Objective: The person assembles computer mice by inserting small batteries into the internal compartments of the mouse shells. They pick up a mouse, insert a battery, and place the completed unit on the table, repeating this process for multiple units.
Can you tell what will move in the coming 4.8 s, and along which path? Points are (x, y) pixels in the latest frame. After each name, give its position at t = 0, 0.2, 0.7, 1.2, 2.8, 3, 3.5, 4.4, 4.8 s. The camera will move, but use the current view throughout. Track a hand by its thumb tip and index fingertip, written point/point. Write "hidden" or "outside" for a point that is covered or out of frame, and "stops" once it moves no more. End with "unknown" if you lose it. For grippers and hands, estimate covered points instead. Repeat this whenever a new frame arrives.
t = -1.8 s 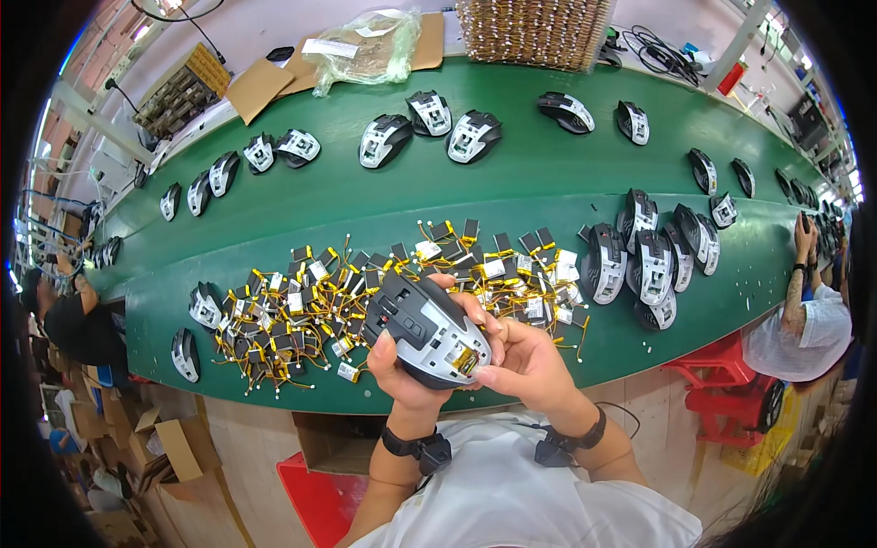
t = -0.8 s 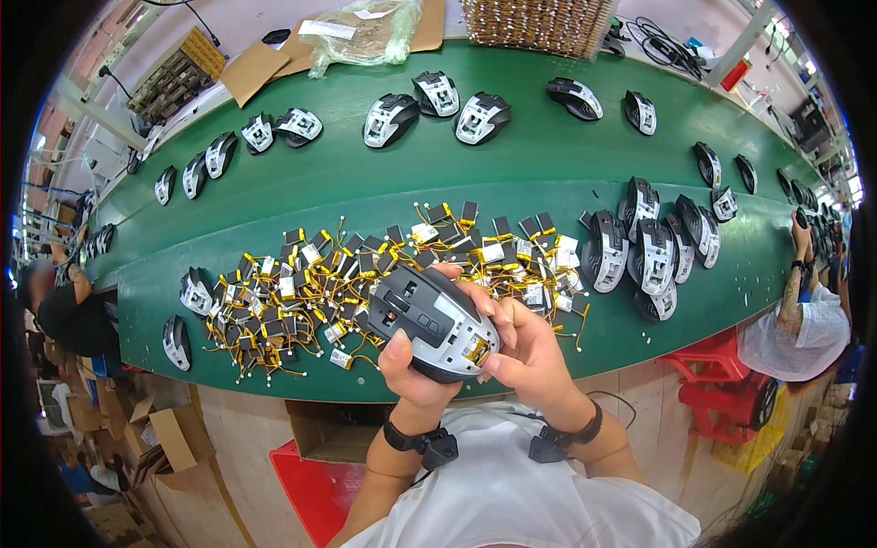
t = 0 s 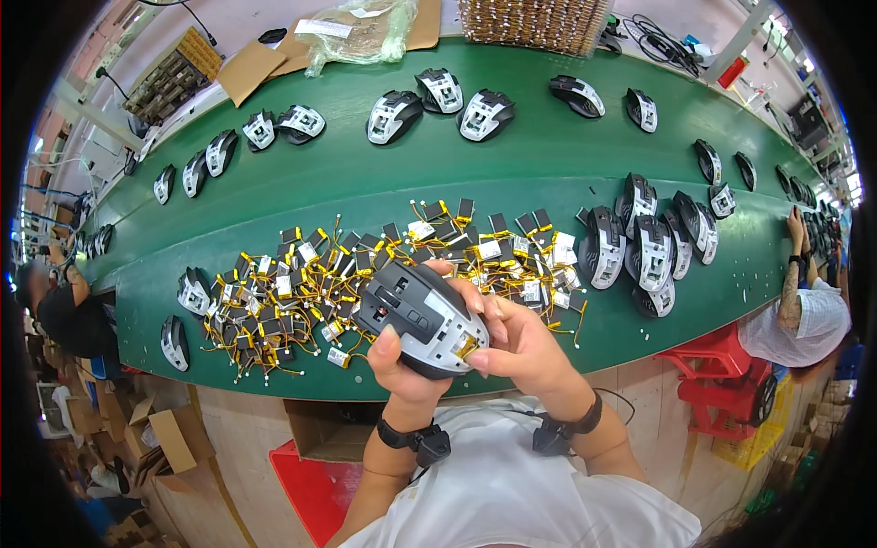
black and silver mouse: (422, 318) (425, 313) (434, 312) (437, 311) (466, 309) (578, 207) (688, 164) (696, 157) (696, 157)
black and silver mouse: (438, 90) (438, 90) (438, 90) (438, 90) (438, 90) (438, 90) (438, 90) (438, 90) (469, 50)
black and silver mouse: (486, 115) (486, 115) (486, 115) (486, 115) (486, 115) (486, 115) (486, 115) (486, 115) (520, 83)
left hand: (371, 332)/(451, 263) (374, 321)/(453, 261) (398, 326)/(456, 261) (396, 332)/(460, 259) (456, 328)/(474, 252) (491, 316)/(498, 242) (422, 321)/(429, 279) (537, 112)/(517, 68) (550, 117)/(511, 89)
right hand: (468, 356)/(500, 335) (480, 365)/(504, 350) (471, 348)/(499, 328) (480, 352)/(505, 337) (479, 374)/(499, 270) (541, 261)/(554, 183) (667, 146)/(679, 150) (578, 71)/(598, 61) (582, 92)/(590, 85)

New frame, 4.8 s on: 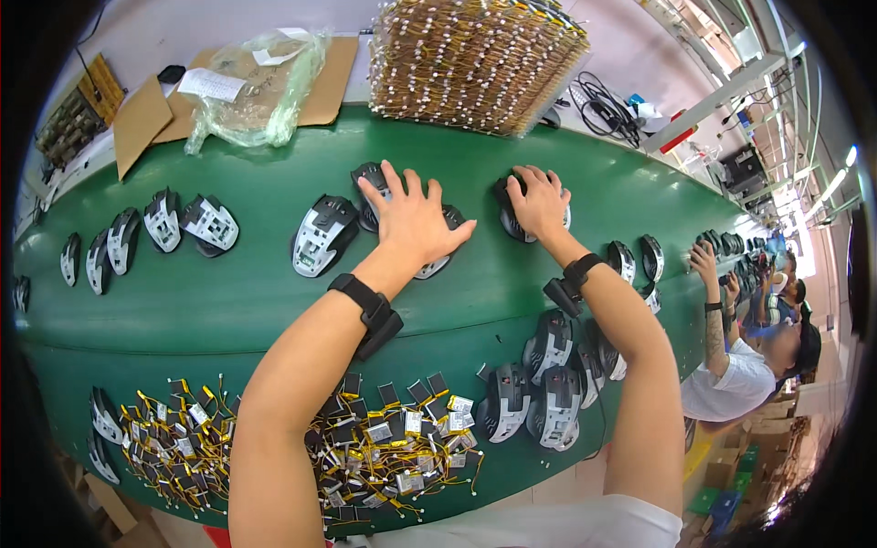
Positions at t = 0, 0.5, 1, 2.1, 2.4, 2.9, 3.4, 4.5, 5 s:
black and silver mouse: (560, 214) (547, 204) (560, 203) (317, 276) (236, 524) outside (304, 541) outside outside
black and silver mouse: (513, 210) (513, 210) (513, 210) (322, 269) (351, 263) stops
black and silver mouse: (323, 236) (323, 236) (329, 230) (194, 293) (214, 282) stops
black and silver mouse: (371, 192) (376, 184) (377, 180) (201, 237) (231, 233) stops
black and silver mouse: (437, 244) (438, 237) (437, 231) (303, 236) (272, 238) stops
small battery with yellow tape: hidden hidden hidden hidden hidden hidden (381, 477) (387, 521) (389, 523)
left hand: (468, 224)/(427, 181) (452, 220)/(408, 175) (462, 225)/(420, 180) (263, 246)/(234, 197) (256, 465)/(279, 366) (285, 535)/(303, 464) (280, 515)/(323, 453) outside/(255, 494) outside/(260, 524)
right hand: (510, 181)/(520, 169) (538, 167)/(542, 158) (552, 197)/(548, 170) (308, 238)/(322, 190) (312, 447)/(270, 376) (392, 426)/(393, 413) (387, 476)/(380, 467) (362, 527)/(369, 521) (357, 524)/(365, 519)

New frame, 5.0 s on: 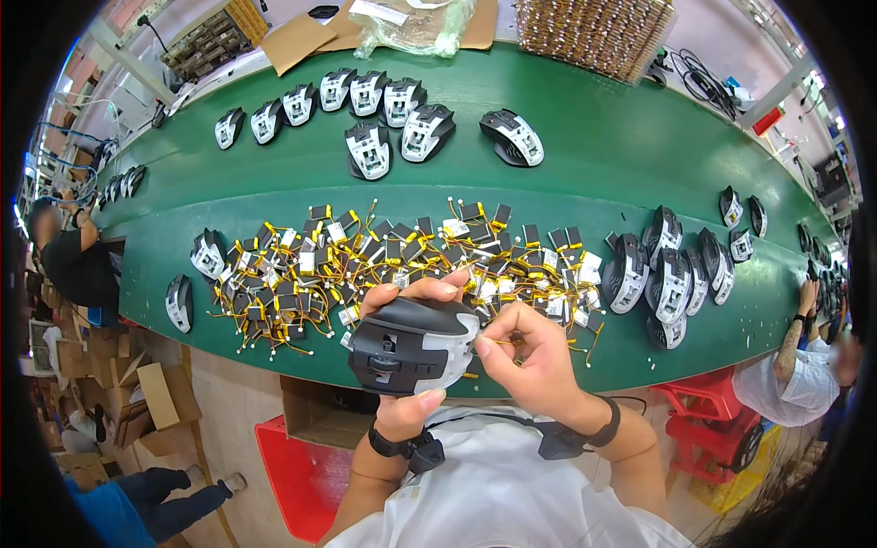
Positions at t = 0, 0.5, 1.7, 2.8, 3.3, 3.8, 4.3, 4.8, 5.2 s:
black and silver mouse: (412, 347) (414, 346) (415, 337) (422, 309) (420, 308) (425, 307) (421, 309) (426, 309) (441, 303)
small battery with yellow tape: (510, 351) (508, 351) hidden (497, 332) (491, 326) (498, 323) (483, 320) (480, 326) (481, 329)
left hand: (439, 405)/(388, 280) (442, 404)/(386, 282) (425, 391)/(393, 273) (408, 341)/(414, 244) (402, 341)/(413, 240) (420, 339)/(414, 239) (427, 345)/(406, 242) (427, 347)/(415, 244) (420, 330)/(447, 244)
right hand: (475, 346)/(485, 344) (474, 347)/(486, 345) (474, 343)/(463, 342) (498, 342)/(499, 306) (490, 325)/(495, 304) (499, 328)/(506, 289) (482, 330)/(480, 316) (494, 325)/(493, 328) (486, 334)/(502, 326)

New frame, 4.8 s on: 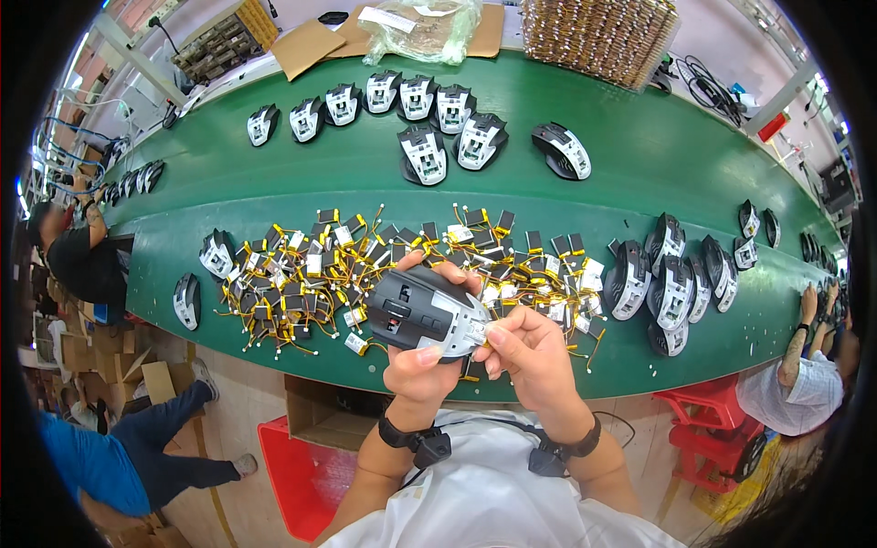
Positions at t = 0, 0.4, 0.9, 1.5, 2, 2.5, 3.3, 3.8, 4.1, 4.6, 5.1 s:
black and silver mouse: (426, 314) (441, 309) (444, 313) (447, 318) (452, 314) (452, 313) (480, 306) (665, 159) (672, 181) stops
black and silver mouse: (560, 151) (560, 151) (560, 151) (560, 151) (560, 151) (560, 151) (560, 151) (560, 151) (613, 156) (464, 286) (418, 310)
small battery with yellow tape: (480, 332) (481, 334) (477, 345) (470, 349) (476, 343) (475, 342) (501, 333) hidden hidden hidden hidden
left hand: (426, 350)/(417, 250) (420, 334)/(448, 250) (420, 330)/(463, 254) (409, 322)/(464, 257) (411, 322)/(467, 254) (417, 322)/(467, 253) (457, 309)/(483, 246) (507, 306)/(508, 249) (460, 322)/(469, 270) (452, 309)/(447, 242) (356, 298)/(423, 250)
right hand: (493, 331)/(493, 333) (485, 339)/(501, 332) (484, 363)/(513, 342) (484, 360)/(511, 344) (481, 352)/(516, 340) (476, 354)/(516, 350) (502, 351)/(524, 312) (628, 156)/(643, 136) (591, 147)/(600, 122) (478, 316)/(488, 252) (500, 261)/(504, 253)

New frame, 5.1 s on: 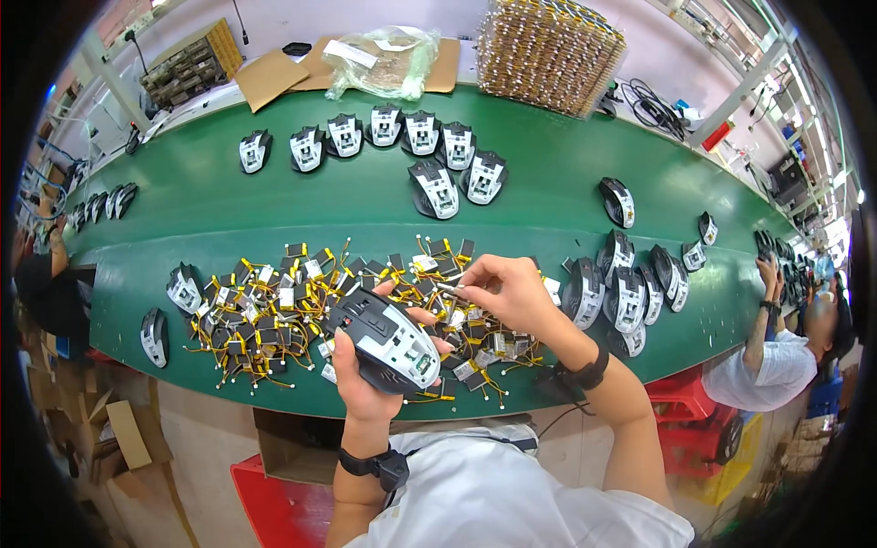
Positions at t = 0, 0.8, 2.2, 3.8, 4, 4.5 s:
black and silver mouse: (386, 341) (400, 321) (427, 332) stops
small battery with yellow tape: (451, 289) (468, 365) hidden hidden hidden hidden
left hand: (327, 329)/(390, 283) (336, 319)/(404, 260) (373, 309)/(434, 277) (389, 352)/(435, 268) (393, 355)/(438, 270) (395, 358)/(433, 273)
right hand: (463, 291)/(467, 283) (478, 362)/(475, 352) (501, 375)/(490, 356) (479, 367)/(463, 367) (476, 371)/(463, 371) (472, 372)/(457, 366)

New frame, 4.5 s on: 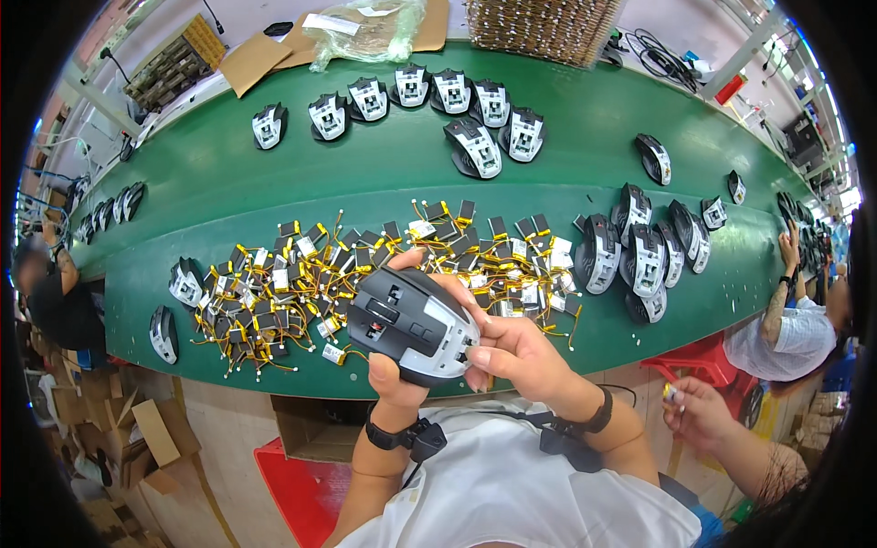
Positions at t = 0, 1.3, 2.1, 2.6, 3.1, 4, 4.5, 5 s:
black and silver mouse: (414, 325) (412, 319) (446, 311) (442, 310) (431, 331) (436, 325) (452, 323) (446, 317)
left hand: (366, 355)/(419, 249) (348, 331)/(408, 251) (381, 284)/(464, 263) (387, 282)/(463, 266) (388, 297)/(445, 275) (394, 312)/(443, 263) (401, 306)/(471, 264) (396, 295)/(467, 260)
right hand: (469, 357)/(454, 350) (486, 352)/(486, 328) (488, 355)/(491, 344) (493, 357)/(485, 347) (483, 387)/(484, 369) (482, 371)/(489, 352) (498, 363)/(504, 350) (493, 365)/(485, 351)

